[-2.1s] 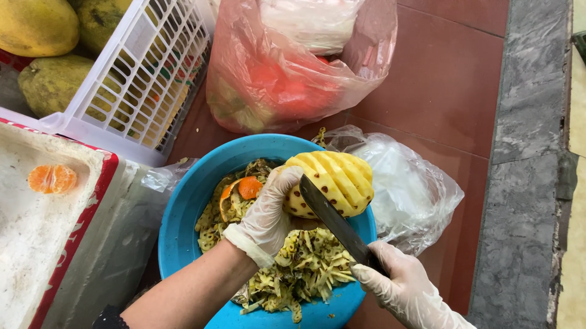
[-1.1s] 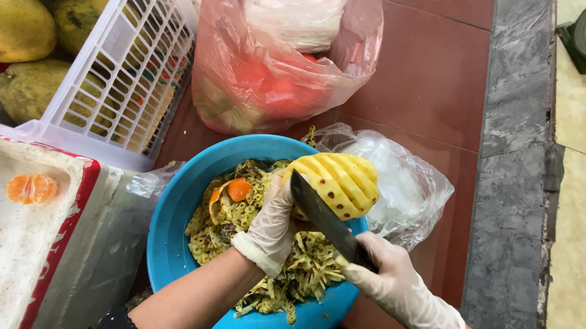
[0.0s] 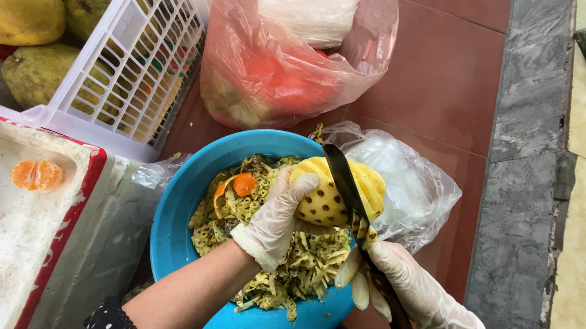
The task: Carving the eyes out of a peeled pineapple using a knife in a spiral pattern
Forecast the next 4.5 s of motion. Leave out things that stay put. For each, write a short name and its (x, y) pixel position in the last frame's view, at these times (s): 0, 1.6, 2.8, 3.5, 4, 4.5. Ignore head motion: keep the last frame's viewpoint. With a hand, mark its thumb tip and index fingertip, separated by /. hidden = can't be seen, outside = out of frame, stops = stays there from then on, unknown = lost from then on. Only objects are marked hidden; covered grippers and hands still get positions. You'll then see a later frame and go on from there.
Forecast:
peeled yellow pineapple: (335, 192) (285, 207) (312, 218) (307, 202) (321, 207) (316, 201)
dark-bladed knife: (358, 218) (440, 302) (391, 267) (334, 236) (334, 230) (370, 244)
left hand: (311, 178)/(318, 168) (243, 201)/(275, 178) (286, 244)/(283, 171) (289, 236)/(276, 158) (319, 260)/(293, 160) (298, 233)/(289, 156)
right hand: (372, 237)/(340, 283) outside/(465, 304) (399, 284)/(358, 267) (348, 282)/(357, 284) (347, 273)/(350, 281) (395, 284)/(345, 322)

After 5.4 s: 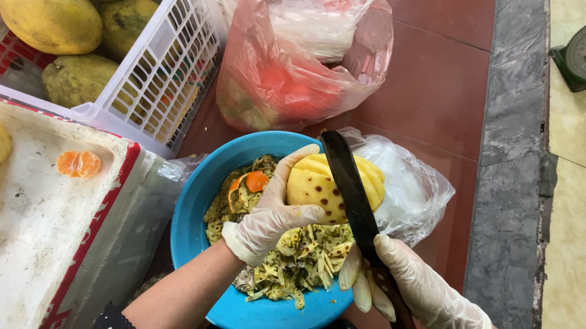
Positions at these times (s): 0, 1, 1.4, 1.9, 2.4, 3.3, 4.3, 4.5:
peeled yellow pineapple: (333, 188) (325, 180) (326, 181) (329, 177) (326, 184) (333, 190) (325, 177) (328, 178)
dark-bladed knife: (360, 215) (337, 226) (337, 224) (339, 218) (361, 223) (354, 215) (337, 223) (337, 225)
left hand: (320, 212)/(314, 148) (320, 205)/(302, 146) (326, 212)/(307, 146) (337, 212)/(309, 142) (323, 208)/(308, 149) (330, 221)/(323, 157) (300, 177)/(304, 159) (297, 176)/(309, 158)
right hand: (381, 235)/(344, 284) (358, 266)/(357, 264) (357, 262)/(358, 266) (353, 256)/(350, 268) (387, 248)/(357, 268) (376, 237)/(345, 288) (357, 262)/(349, 276) (353, 261)/(354, 269)

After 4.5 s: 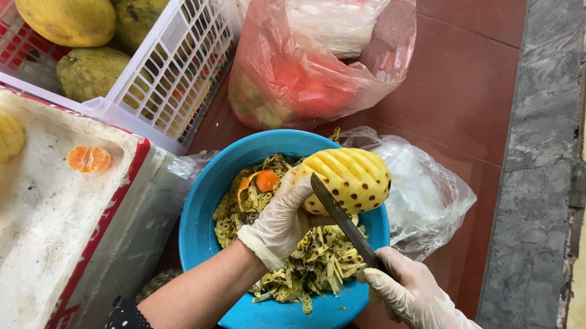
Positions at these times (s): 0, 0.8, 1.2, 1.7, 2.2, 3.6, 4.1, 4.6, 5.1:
peeled yellow pineapple: (343, 181) (353, 185) (355, 181) (367, 185) (356, 188) (351, 190) (344, 186) (338, 184) (333, 185)
dark-bladed knife: (350, 229) (352, 231) (354, 230) (355, 223) (379, 228) (382, 223) (355, 227) (398, 213) (378, 238)
left hand: (310, 179)/(323, 159) (310, 179)/(331, 167) (324, 180)/(328, 159) (333, 185)/(340, 161) (319, 175)/(342, 168) (328, 187)/(331, 169) (320, 177)/(325, 166) (315, 178)/(325, 163) (296, 168)/(325, 168)
right hand: (366, 268)/(366, 276) (369, 271)/(366, 263) (370, 267)/(370, 276) (371, 263)/(370, 266) (403, 255)/(366, 297) (395, 255)/(367, 282) (368, 256)/(360, 275) (396, 239)/(378, 258) (405, 247)/(372, 308)

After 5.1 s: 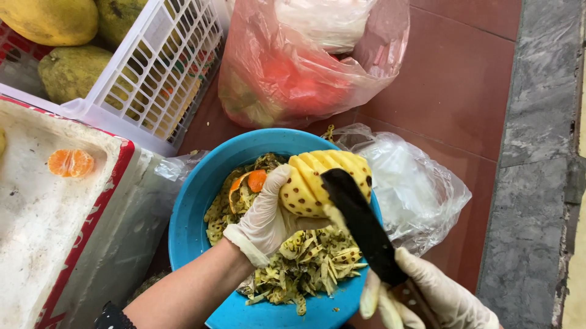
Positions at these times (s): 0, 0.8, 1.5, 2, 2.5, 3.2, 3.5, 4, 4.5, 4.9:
peeled yellow pineapple: (325, 183) (331, 185) (335, 181) (345, 183) (345, 181) (351, 193) (351, 194) (353, 196) (327, 184) (327, 183)
dark-bladed knife: (371, 238) (354, 230) (347, 225) (354, 219) (388, 222) (377, 221) (376, 220) (368, 216) (362, 231) (362, 231)
left hand: (286, 167)/(317, 166) (291, 168)/(319, 168) (296, 169)/(328, 163) (311, 182)/(319, 161) (307, 169)/(333, 159) (310, 174)/(341, 173) (319, 182)/(343, 175) (327, 192)/(335, 171) (291, 169)/(322, 169) (292, 167)/(323, 170)
right hand: (398, 246)/(365, 309) (369, 266)/(364, 263) (364, 266)/(369, 269) (360, 253)/(369, 262) (410, 260)/(369, 296) (402, 255)/(360, 293) (399, 248)/(358, 290) (381, 244)/(355, 274) (379, 271)/(376, 269) (380, 270)/(380, 268)

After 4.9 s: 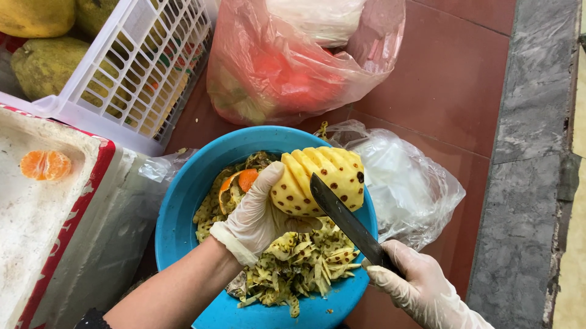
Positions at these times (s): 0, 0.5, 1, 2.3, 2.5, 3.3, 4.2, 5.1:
peeled yellow pineapple: (317, 181) (319, 180) (332, 183) (324, 188) (329, 191) (333, 188) (297, 171) (313, 188)
dark-bladed knife: (353, 228) (351, 226) (356, 217) (378, 231) (377, 227) (374, 217) (363, 229) (357, 233)
left hand: (279, 164)/(313, 167) (282, 164)/(314, 162) (302, 178)/(319, 159) (288, 164)/(321, 168) (295, 167)/(330, 173) (312, 183)/(313, 161) (259, 159)/(290, 158) (278, 174)/(307, 166)
right hand: (371, 268)/(371, 266) (366, 261)/(365, 266) (369, 255)/(363, 257) (403, 257)/(362, 294) (397, 253)/(358, 292) (392, 237)/(353, 275) (381, 265)/(368, 271) (376, 267)/(366, 270)

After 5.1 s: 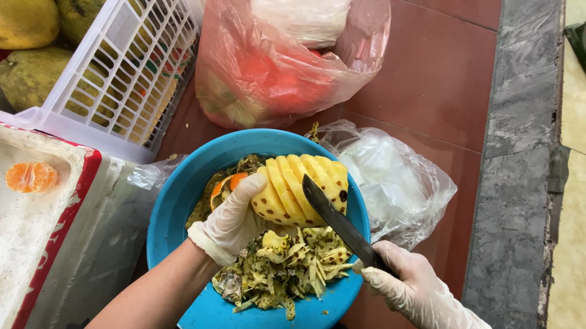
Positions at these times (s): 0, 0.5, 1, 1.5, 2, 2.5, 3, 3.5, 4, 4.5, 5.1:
peeled yellow pineapple: (299, 190) (306, 187) (299, 191) (302, 198) (306, 199) (294, 187) (290, 180) (295, 180) (300, 180) (293, 192) (297, 200)
dark-bladed knife: (347, 233) (346, 237) (371, 235) (362, 233) (362, 230) (347, 236) (346, 232) (345, 233) (364, 251) (367, 238) (367, 235)
left hand: (262, 177)/(294, 167) (268, 175)/(294, 162) (259, 167)/(298, 173) (268, 173)/(305, 177) (273, 180)/(302, 177) (257, 172)/(292, 168) (245, 174)/(285, 161) (250, 184)/(287, 162) (256, 180)/(292, 164) (247, 179)/(295, 176) (253, 186)/(294, 177)
right hand: (366, 266)/(358, 269) (366, 273)/(357, 271) (400, 257)/(364, 289) (393, 257)/(361, 288) (389, 251)/(348, 295) (368, 271)/(362, 278) (366, 269)/(355, 273) (360, 269)/(354, 270) (385, 279)/(354, 288) (387, 237)/(336, 267) (371, 210)/(309, 221)

